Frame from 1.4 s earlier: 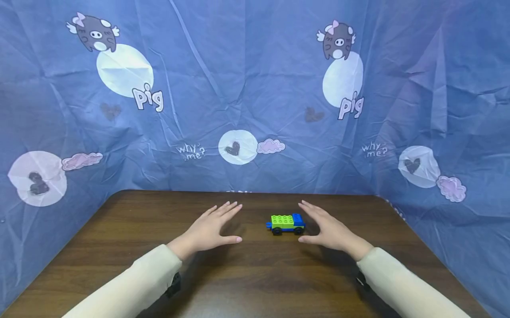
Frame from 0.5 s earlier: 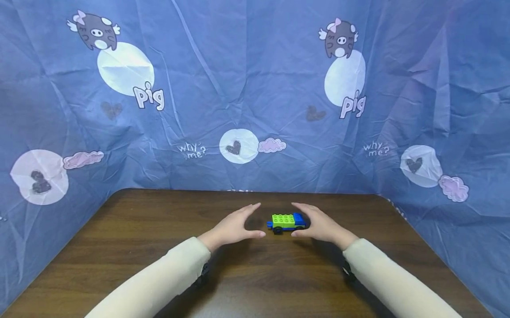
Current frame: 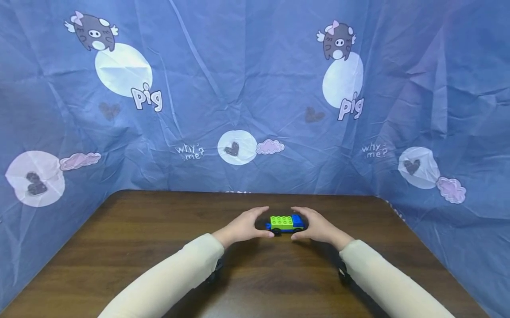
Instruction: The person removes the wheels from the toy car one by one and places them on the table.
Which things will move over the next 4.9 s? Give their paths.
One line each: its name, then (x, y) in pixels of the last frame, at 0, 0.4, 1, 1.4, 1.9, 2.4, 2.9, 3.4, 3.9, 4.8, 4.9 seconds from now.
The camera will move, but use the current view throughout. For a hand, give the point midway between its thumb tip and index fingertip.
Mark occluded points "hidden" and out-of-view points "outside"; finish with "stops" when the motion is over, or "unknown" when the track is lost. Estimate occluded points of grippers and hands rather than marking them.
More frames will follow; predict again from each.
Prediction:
green and blue toy car: (285, 223) (285, 223) (285, 222) (286, 223) (284, 222) (279, 220) (273, 216) (267, 214) (265, 214) (259, 215) (258, 216)
black toy wheel: (277, 232) (276, 233) (277, 232) (277, 233) (274, 231) (267, 227) (260, 219) (252, 215) (249, 215) (247, 210) (246, 209)
black toy wheel: (297, 231) hidden hidden hidden hidden (290, 234) (280, 233) (273, 231) (272, 231) (264, 232) (264, 232)
left hand: (268, 217) (272, 215) (276, 218) (277, 219) (274, 218) (269, 212) (264, 203) (259, 201) (255, 200) (236, 200) (235, 206)
right hand: (287, 218) (284, 218) (283, 220) (283, 221) (281, 220) (275, 218) (268, 215) (260, 215) (256, 214) (252, 212) (252, 211)

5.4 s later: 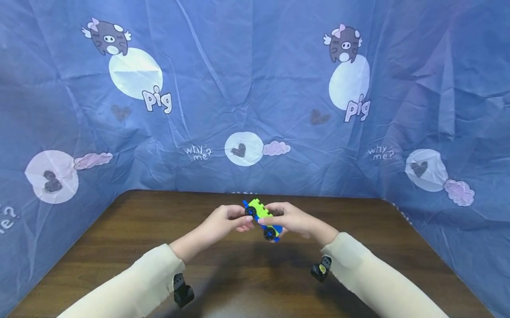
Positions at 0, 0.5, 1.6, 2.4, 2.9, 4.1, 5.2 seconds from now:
black toy wheel: (250, 212) (249, 214) (250, 216) (251, 217) (250, 216) (240, 213) (223, 212)
left hand: (249, 217) (249, 218) (250, 219) (250, 220) (249, 219) (236, 211) (222, 210)

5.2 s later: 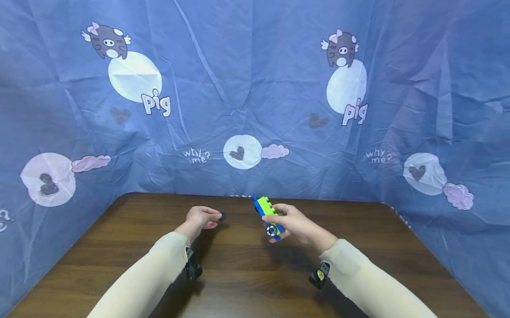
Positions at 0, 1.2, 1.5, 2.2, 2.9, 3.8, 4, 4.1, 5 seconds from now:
left hand: (220, 213) (211, 217) (211, 218) (217, 214) (233, 218) (261, 233) (265, 233) stops

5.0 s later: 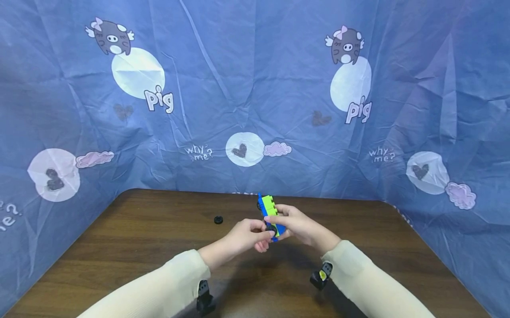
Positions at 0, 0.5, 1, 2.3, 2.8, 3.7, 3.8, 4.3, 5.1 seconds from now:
black toy wheel: (271, 230) (269, 231) (268, 230) (268, 234) (269, 231) (266, 228) (264, 228) (249, 228) (220, 221)
left hand: (268, 233) (268, 233) (266, 232) (266, 235) (268, 232) (264, 227) (261, 227) (247, 224) (218, 216)

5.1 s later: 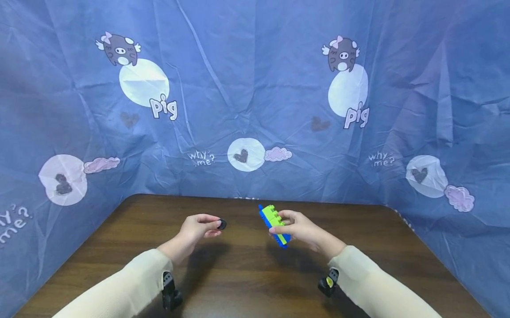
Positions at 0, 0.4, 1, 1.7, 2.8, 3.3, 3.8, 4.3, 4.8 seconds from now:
black toy wheel: (222, 224) (207, 216) (207, 216) (206, 222) stops
left hand: (219, 219) (207, 212) (206, 214) (205, 218) (207, 214) (219, 207) (242, 208) (255, 216) (257, 217)

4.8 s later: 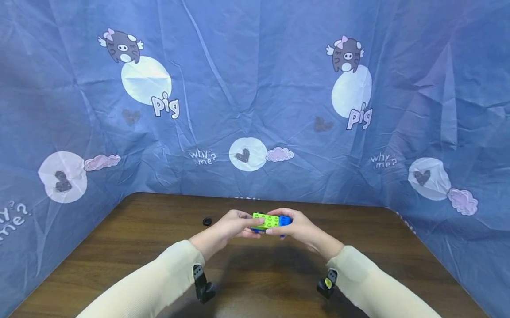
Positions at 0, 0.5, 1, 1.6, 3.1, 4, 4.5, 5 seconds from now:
green and blue toy car: (270, 222) (263, 220) (262, 220) (260, 228) (268, 224) stops

